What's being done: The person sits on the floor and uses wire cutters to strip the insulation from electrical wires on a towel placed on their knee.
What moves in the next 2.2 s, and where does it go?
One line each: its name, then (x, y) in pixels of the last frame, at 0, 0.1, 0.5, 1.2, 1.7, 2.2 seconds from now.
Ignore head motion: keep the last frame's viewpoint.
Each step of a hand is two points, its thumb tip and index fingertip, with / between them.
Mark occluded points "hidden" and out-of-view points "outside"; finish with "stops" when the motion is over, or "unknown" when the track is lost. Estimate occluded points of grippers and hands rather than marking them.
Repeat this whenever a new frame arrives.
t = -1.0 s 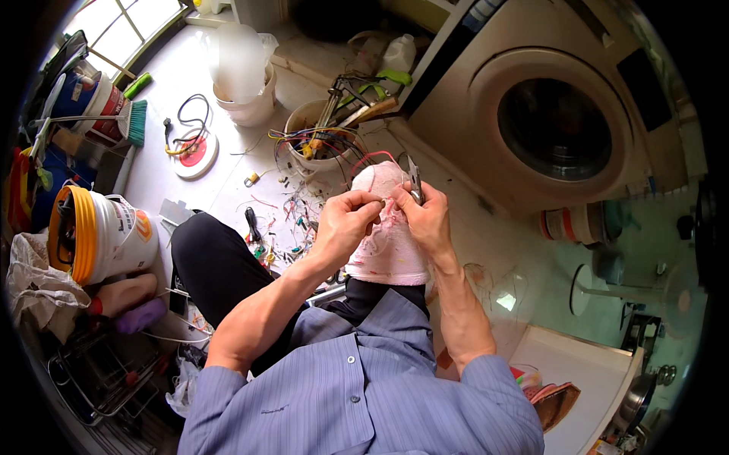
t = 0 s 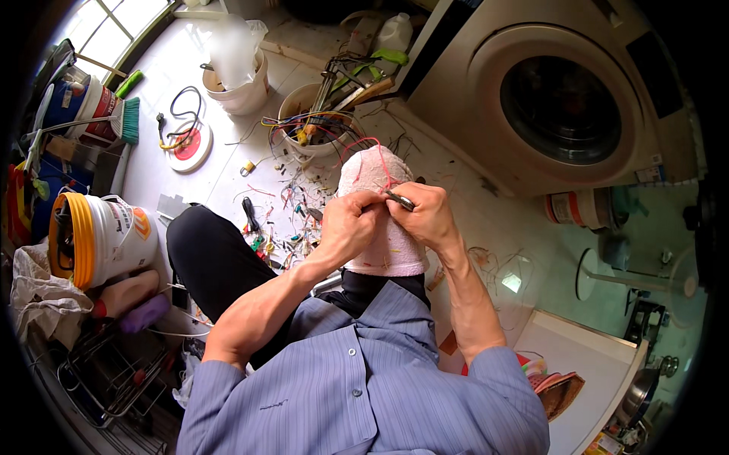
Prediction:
metal wire cutter: (401, 201) (403, 200) (410, 194) (401, 203) (420, 210) (428, 203)
right hand: (394, 200)/(391, 194) (395, 200)/(392, 194) (394, 202)/(391, 199) (394, 204)/(395, 196) (409, 205)/(412, 200) (408, 205)/(400, 209)

